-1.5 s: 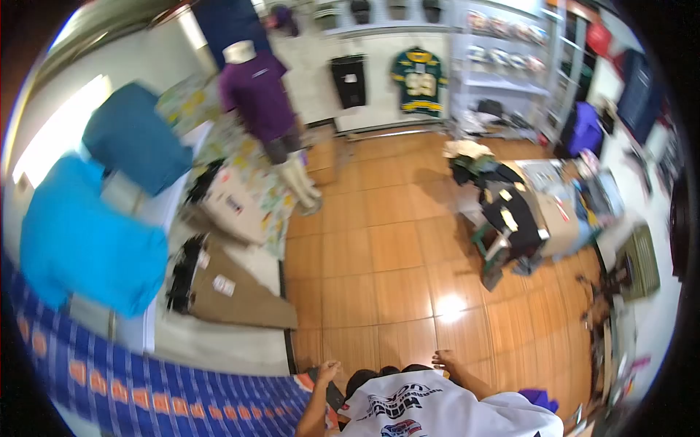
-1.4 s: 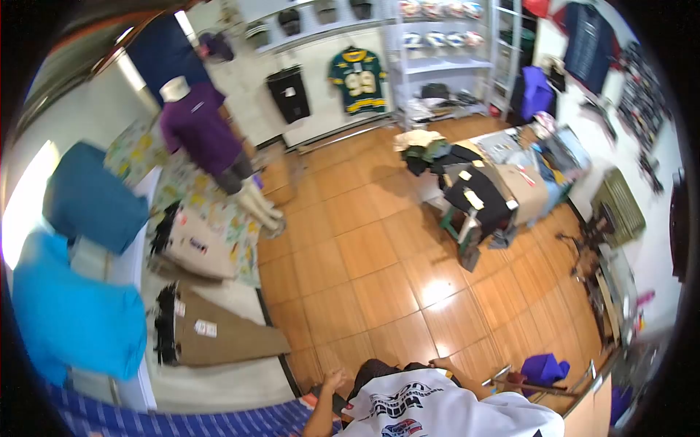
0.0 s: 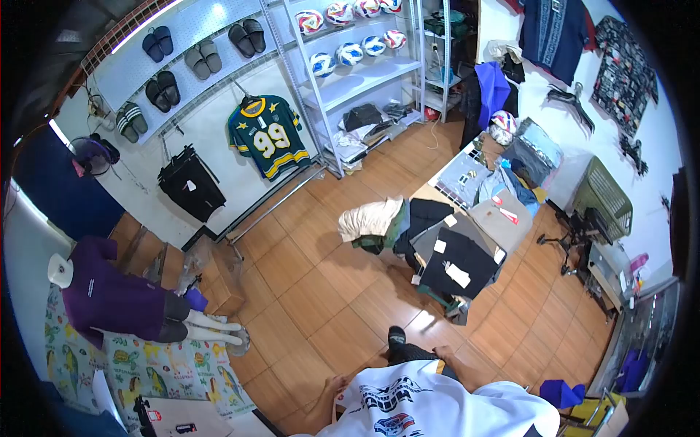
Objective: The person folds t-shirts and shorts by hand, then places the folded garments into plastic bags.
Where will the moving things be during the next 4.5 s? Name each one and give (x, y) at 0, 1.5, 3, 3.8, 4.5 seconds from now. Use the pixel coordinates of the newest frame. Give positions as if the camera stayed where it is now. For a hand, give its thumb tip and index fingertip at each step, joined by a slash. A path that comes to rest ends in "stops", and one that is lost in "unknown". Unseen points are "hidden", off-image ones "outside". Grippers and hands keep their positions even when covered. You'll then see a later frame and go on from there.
beige shorts: (369, 219) (371, 206) (540, 375) (595, 420) hidden
left hand: (345, 374)/(347, 376) (335, 232)/(332, 231) (552, 336)/(560, 338) (619, 385)/(619, 386) unknown
right hand: (431, 348)/(431, 352) (378, 220)/(379, 225) (547, 419)/(550, 417) unknown

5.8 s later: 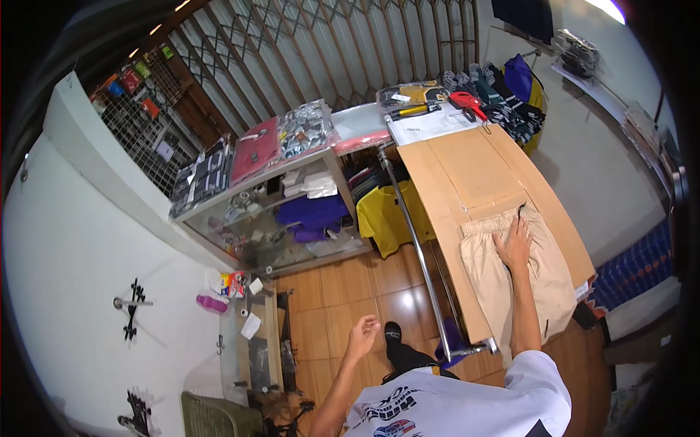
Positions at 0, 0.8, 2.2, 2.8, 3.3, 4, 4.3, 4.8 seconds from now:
beige shorts: (516, 279) hidden (496, 216) (487, 204) (486, 199) stops
left hand: (377, 323)/(374, 317) (428, 204)/(429, 201) (476, 172)/(478, 164) (476, 171)/(484, 158) unknown

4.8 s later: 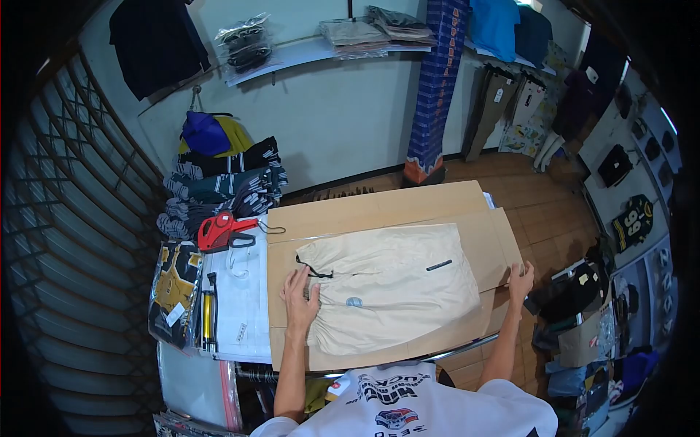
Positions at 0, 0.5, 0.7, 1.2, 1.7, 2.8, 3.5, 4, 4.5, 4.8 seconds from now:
beige shorts: (386, 287) (391, 284) (383, 283) (341, 337) (349, 294) (342, 294) (337, 274) stops
left hand: (317, 287)/(306, 268) (300, 292)/(294, 283) (296, 300)/(294, 293) (292, 307)/(287, 302) (322, 305)/(310, 308) (345, 289)/(304, 288) (366, 262)/(336, 241) (373, 269)/(345, 243) (321, 320)/(310, 314) (245, 378)/(237, 377)
right hand: (515, 264)/(528, 261) (534, 272)/(511, 256) (490, 274)/(465, 270) (359, 321)/(359, 289) (403, 308)/(410, 315) (356, 271)/(353, 257) (463, 285)/(467, 270) (459, 285)/(464, 272) (415, 301)/(416, 286) (344, 352)/(335, 341)

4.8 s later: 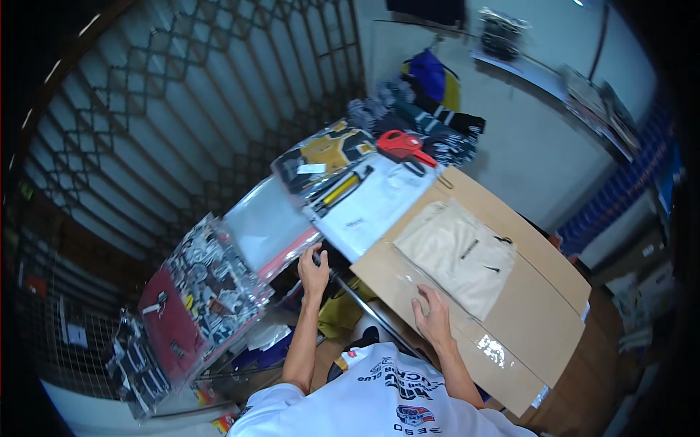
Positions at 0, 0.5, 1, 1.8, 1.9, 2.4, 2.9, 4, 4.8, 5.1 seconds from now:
clear plastic bag with red strip: (269, 225) (268, 224) (271, 225) (417, 275) (430, 280) (491, 313) (587, 331) (574, 353) (556, 343) (553, 340)
left hand: (325, 252)/(320, 246) (290, 251)/(287, 246) (272, 243)/(267, 241) (455, 297)/(451, 281) (473, 313)/(470, 294) (507, 352)/(515, 338) (551, 341)/(557, 336) (589, 319)/(588, 315) (559, 291)/(560, 290) (543, 277)/(545, 275)
right hand: (418, 301)/(422, 288) (404, 290)/(405, 283) (406, 287)/(406, 282) (483, 297)/(494, 281) (496, 297)/(510, 277) (547, 322)/(548, 318) (569, 386)/(569, 386) (555, 387)/(552, 393) (520, 365)/(518, 368) (499, 348)/(498, 351)

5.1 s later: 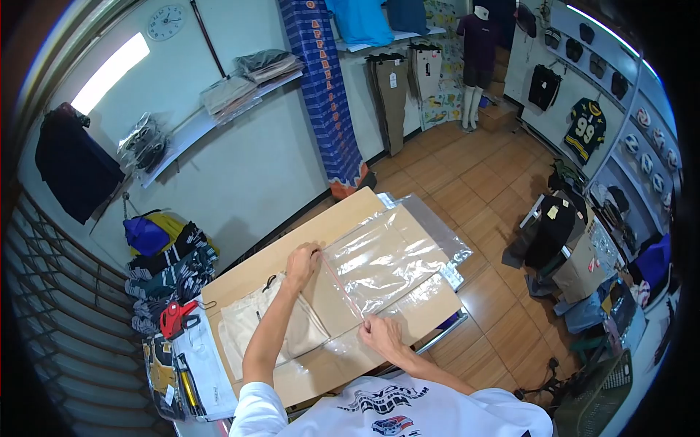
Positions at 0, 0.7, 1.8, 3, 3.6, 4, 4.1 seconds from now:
beige shorts: (262, 326) (269, 324) (298, 300) (335, 288) (375, 268) (385, 259) (388, 257)
clear plastic bag with red strip: (392, 256) (383, 260) (380, 265) (382, 264) (389, 263) (390, 257) (391, 256)
left hand: (319, 254)/(319, 250) (286, 301)/(280, 286) (342, 296)/(337, 272) (334, 319)/(316, 289) (364, 304)/(350, 274) (376, 298)/(364, 267) (381, 295)/(368, 265)
right hand: (365, 326)/(369, 326) (354, 314)/(358, 310) (345, 297)/(349, 293) (353, 323)/(361, 323) (416, 295)/(423, 298) (454, 242)/(462, 236) (454, 236)/(463, 228)

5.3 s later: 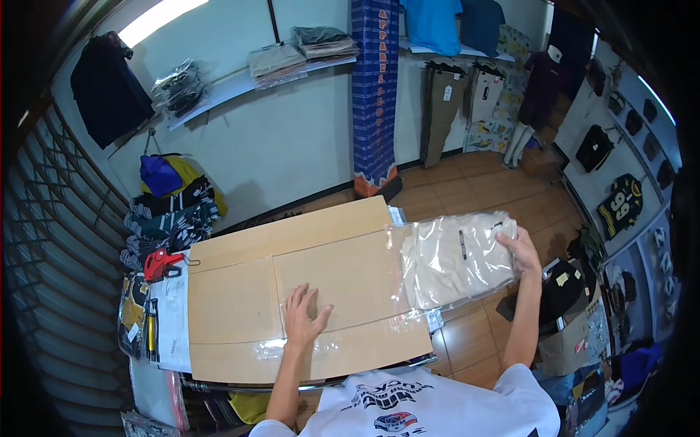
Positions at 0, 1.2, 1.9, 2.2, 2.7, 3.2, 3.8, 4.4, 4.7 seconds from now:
beige shorts: (457, 259) (356, 288) (371, 271) (369, 276) (358, 295) (356, 298) stops
clear plastic bag with red strip: (451, 262) (356, 297) (375, 276) (370, 284) (358, 304) (356, 307) stops
left hand: (330, 309)/(315, 292) (309, 341)/(307, 334) (328, 323)/(330, 313) (314, 333)/(310, 319) (293, 345)/(291, 333) (292, 344)/(289, 332) (294, 346)/(290, 335) (298, 348)/(293, 337) (299, 350)/(295, 339)
right hand: (496, 234)/(494, 228) (368, 230)/(368, 217) (421, 328)/(432, 318) (414, 342)/(421, 338) (400, 365)/(403, 361) (399, 364)/(404, 365) (394, 367)/(401, 369) stops

